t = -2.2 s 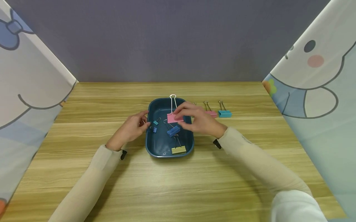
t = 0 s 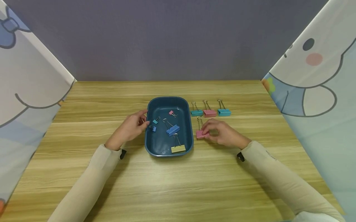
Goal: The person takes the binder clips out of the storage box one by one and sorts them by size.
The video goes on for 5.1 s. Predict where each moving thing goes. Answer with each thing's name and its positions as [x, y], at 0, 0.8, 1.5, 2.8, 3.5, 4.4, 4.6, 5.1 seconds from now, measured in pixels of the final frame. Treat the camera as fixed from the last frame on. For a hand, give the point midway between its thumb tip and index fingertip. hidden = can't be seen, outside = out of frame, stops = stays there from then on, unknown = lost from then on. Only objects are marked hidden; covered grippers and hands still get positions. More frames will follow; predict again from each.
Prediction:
right hand: [205, 139] [203, 136] [204, 133] [182, 130] [175, 129] [171, 132] stops

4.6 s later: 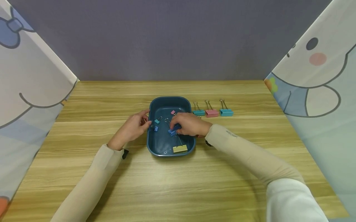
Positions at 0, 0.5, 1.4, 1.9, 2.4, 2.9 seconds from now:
large blue binder clip: [175, 131] [174, 131] [172, 124] [173, 121] [180, 117] hidden
right hand: [173, 133] [173, 133] [169, 127] [171, 125] [178, 121] unknown

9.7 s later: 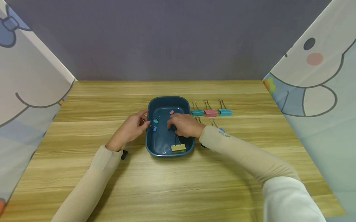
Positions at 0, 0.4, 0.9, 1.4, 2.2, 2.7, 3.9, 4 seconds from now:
large yellow binder clip: [179, 147] [178, 144] [177, 143] [177, 142] [175, 135] [175, 133] [186, 118] [187, 116]
right hand: [171, 132] [170, 128] [166, 134] [169, 142] [169, 137] [170, 135] [182, 120] [183, 120]

